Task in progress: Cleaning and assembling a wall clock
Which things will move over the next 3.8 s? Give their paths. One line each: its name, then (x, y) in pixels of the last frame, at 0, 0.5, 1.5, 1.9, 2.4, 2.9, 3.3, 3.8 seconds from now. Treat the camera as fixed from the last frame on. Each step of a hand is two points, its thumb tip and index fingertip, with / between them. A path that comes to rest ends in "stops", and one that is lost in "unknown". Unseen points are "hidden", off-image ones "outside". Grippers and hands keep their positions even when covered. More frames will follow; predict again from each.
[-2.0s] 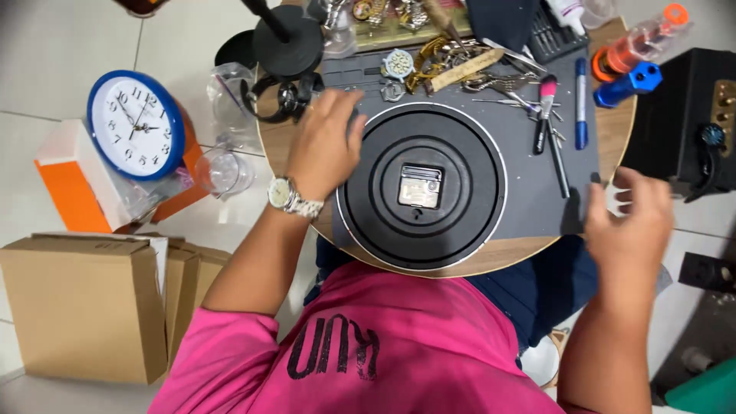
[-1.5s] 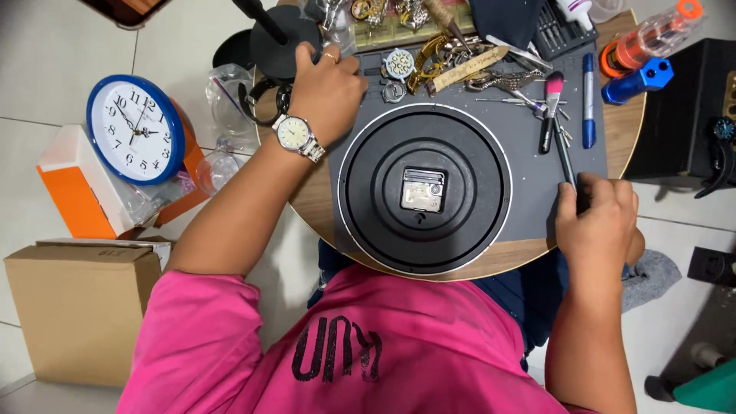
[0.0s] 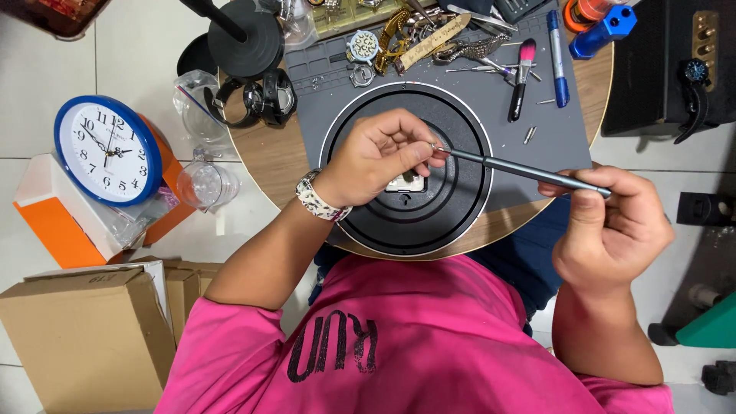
dark grey precision screwdriver: (527, 171) (527, 170) (559, 171) (557, 174) (531, 171) (501, 167) (494, 166) (524, 166)
tiny silver screw: (437, 148) (442, 151) (472, 147) (503, 163) (483, 165) (483, 163) (480, 163) (473, 168)
left hand: (429, 149)/(428, 147) (434, 153)/(433, 151) (464, 208)/(466, 137) (443, 199)/(449, 171) (441, 203)/(447, 174) (442, 202)/(448, 173) (443, 200)/(449, 173) (413, 170)/(420, 152)
right hand: (582, 187)/(585, 179) (583, 177)/(582, 173) (590, 178)/(596, 174) (561, 180)/(582, 172) (530, 177)/(551, 168) (503, 180)/(522, 160) (504, 170)/(550, 156) (525, 173)/(560, 161)

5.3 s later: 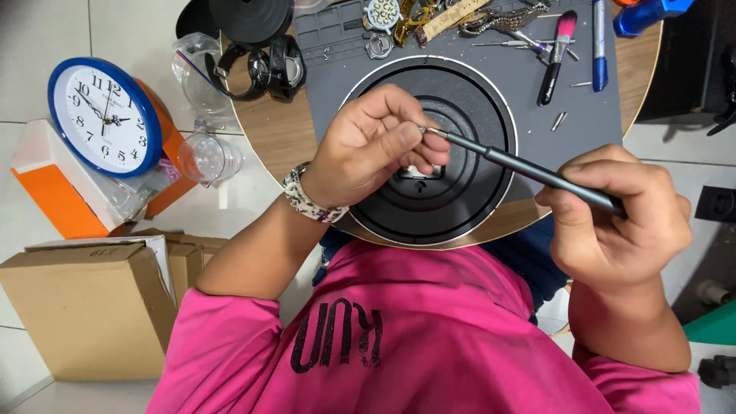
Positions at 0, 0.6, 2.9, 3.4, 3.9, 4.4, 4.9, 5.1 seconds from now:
dark grey precision screwdriver: (524, 168) (531, 169) hidden hidden hidden (582, 138) (577, 155) (575, 157)
left hand: (417, 135)/(425, 127) (429, 137)/(431, 132) (398, 185)/(403, 162) (400, 183)/(403, 164) (310, 65)/(319, 51) (308, 53)/(318, 52) (298, 59)/(323, 54) (297, 57)/(314, 58)
right hand: (560, 193)/(580, 178) (555, 179)/(569, 174) unknown

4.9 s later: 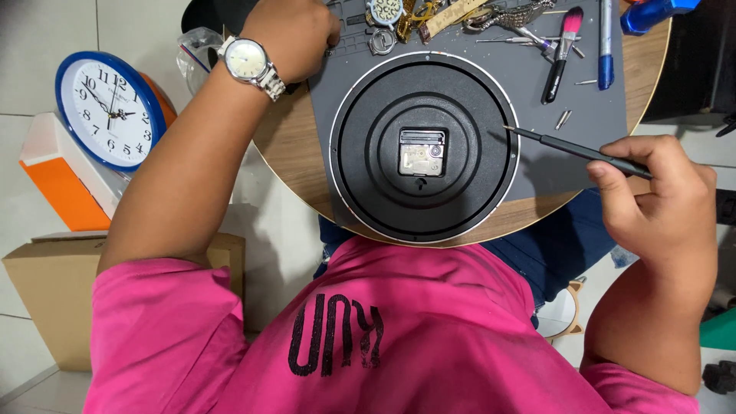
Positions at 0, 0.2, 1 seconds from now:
left hand: (299, 51)/(325, 46) (298, 49)/(316, 51) (319, 47)/(322, 48)

